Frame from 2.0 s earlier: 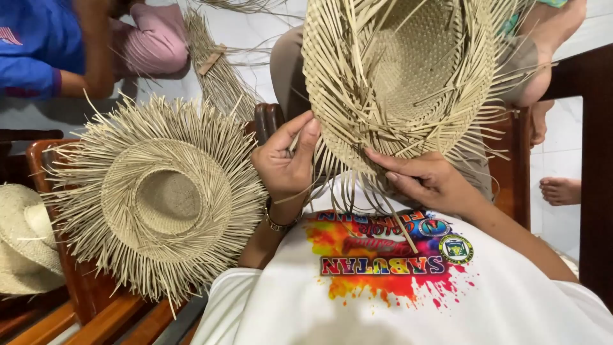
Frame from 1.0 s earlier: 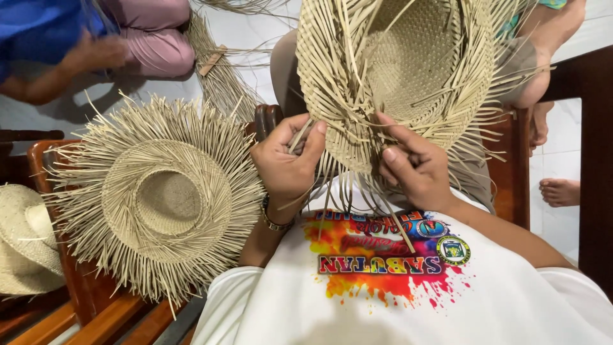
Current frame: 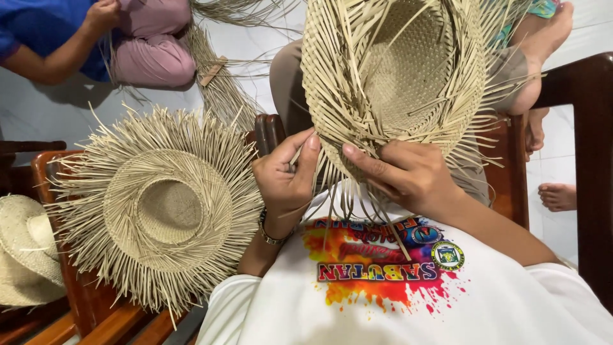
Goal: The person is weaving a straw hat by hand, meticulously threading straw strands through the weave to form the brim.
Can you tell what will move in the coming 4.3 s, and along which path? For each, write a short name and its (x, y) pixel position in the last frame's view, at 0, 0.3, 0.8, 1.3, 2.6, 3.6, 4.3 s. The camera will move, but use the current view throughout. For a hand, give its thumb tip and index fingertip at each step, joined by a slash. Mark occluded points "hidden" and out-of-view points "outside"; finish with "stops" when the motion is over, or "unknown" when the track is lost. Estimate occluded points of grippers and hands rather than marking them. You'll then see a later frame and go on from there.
thin metal weaving tool with wooden handle: hidden hidden hidden hidden hidden (411, 57) (422, 62)
right hand: (363, 168)/(346, 152) (353, 166)/(339, 152) (354, 162)/(338, 143) (350, 157)/(333, 145) (353, 167)/(340, 157) (374, 85)/(368, 78) (370, 80)/(369, 74)

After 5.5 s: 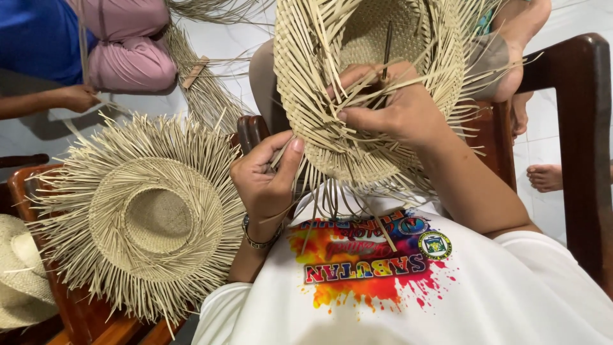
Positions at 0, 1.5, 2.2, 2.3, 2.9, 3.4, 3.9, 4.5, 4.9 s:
thin metal weaving tool with wooden handle: (385, 69) (392, 66) (380, 72) (383, 68) (383, 68) (388, 70) (431, 88) (493, 115) (336, 144)
left hand: (297, 141)/(295, 133) (305, 145)/(303, 139) (306, 148)/(303, 144) (307, 150)/(305, 144) (305, 149)/(300, 140) (307, 147)/(305, 143) (314, 144)/(314, 141) (314, 145)/(315, 136) (316, 146)/(319, 141)
right hand: (337, 115)/(334, 92) (341, 93)/(345, 88) (335, 99)/(341, 93) (336, 91)/(345, 98) (339, 108)/(342, 91) (339, 89)/(346, 96) (410, 136)/(394, 144) (489, 143)/(495, 127) (372, 160)/(348, 149)

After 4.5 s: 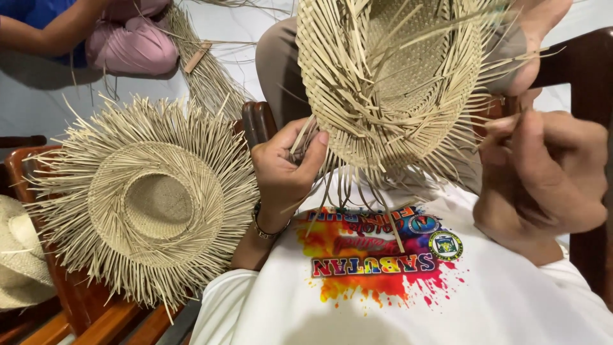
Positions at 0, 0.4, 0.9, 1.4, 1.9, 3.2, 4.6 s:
thin metal weaving tool with wooden handle: (520, 107) (347, 134) (348, 132) (343, 129) (339, 130) (328, 125) (323, 120)
left hand: (324, 134)/(325, 124) (327, 135)/(329, 129) (327, 133)/(328, 127) (321, 129)/(326, 132) (322, 129)/(326, 130) (309, 128)/(313, 115) (307, 126)/(312, 113)
right hand: (511, 137)/(525, 120) (385, 152)/(361, 139) (386, 151)/(358, 137) (369, 146)/(355, 132) (359, 153)/(345, 144) (384, 160)/(339, 132) (358, 148)/(337, 127)

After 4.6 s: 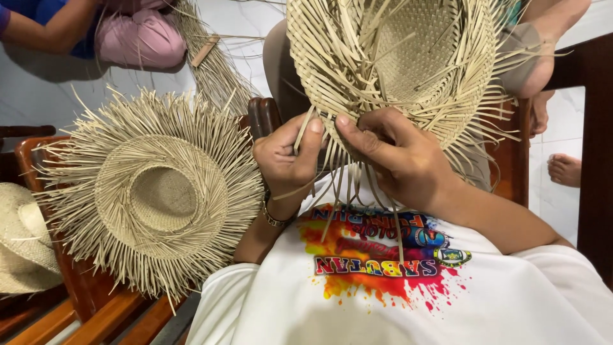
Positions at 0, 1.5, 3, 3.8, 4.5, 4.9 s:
thin metal weaving tool with wooden handle: (331, 117) (339, 120) (326, 129) stops
left hand: (316, 122)/(321, 109) (323, 127)/(324, 122) (286, 119)/(288, 126) (286, 138)/(296, 141) (302, 130)/(299, 128) (302, 125)/(299, 124)
right hand: (366, 146)/(346, 124) (383, 133)/(352, 125) (364, 136)/(338, 132) (349, 137)/(334, 130) stops

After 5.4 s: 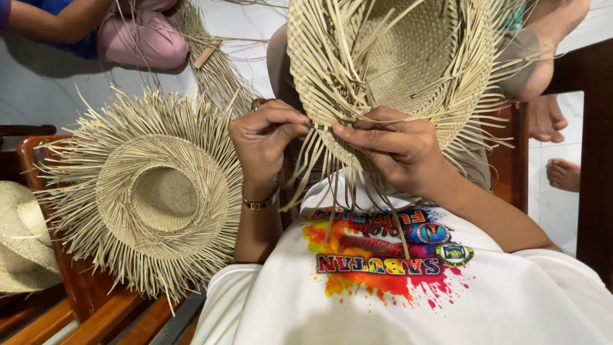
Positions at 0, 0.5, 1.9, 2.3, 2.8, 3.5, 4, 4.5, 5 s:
thin metal weaving tool with wooden handle: (329, 127) (324, 125) (358, 148) hidden hidden hidden (352, 135) (342, 129) (352, 135)
left hand: (310, 124)/(305, 123) (298, 135)/(303, 130) (308, 127)/(302, 111) (314, 126)/(309, 112) (314, 120)/(321, 116) (317, 125)/(321, 119) (320, 133)/(323, 123) (321, 130)/(326, 124) (316, 123)/(324, 124)
right hand: (352, 138)/(338, 134) (348, 137)/(332, 131) (389, 163)/(373, 149) (407, 167)/(394, 152) (396, 160)/(388, 147) (417, 148)/(410, 139) (383, 159)/(360, 144) (365, 149)/(350, 140) (382, 153)/(362, 146)

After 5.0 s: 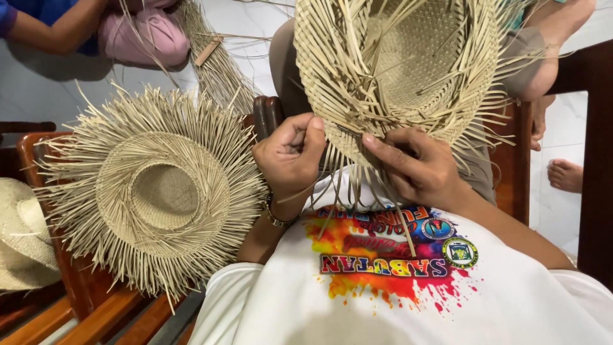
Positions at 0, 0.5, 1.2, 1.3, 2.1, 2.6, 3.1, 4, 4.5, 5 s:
thin metal weaving tool with wooden handle: (354, 133) (361, 138) (387, 136) (380, 134) (366, 134) (364, 135) (361, 132) (357, 135) (355, 134) (349, 129)
left hand: (318, 120)/(326, 122) (333, 135)/(334, 132) (335, 133)/(340, 136) (334, 133)/(337, 137) (330, 131)/(335, 133) (332, 129)/(325, 161) (331, 129)/(319, 162) (328, 133)/(333, 132) (328, 132)/(331, 157) (327, 132)/(336, 139)
right hand: (385, 152)/(365, 144) (392, 153)/(368, 148) (359, 143)/(365, 135) (358, 140)/(365, 139) (403, 156)/(379, 143) (406, 156)/(380, 139) (404, 149)/(378, 136) (407, 156)/(369, 139) (399, 151)/(373, 139) (379, 144)/(357, 140)

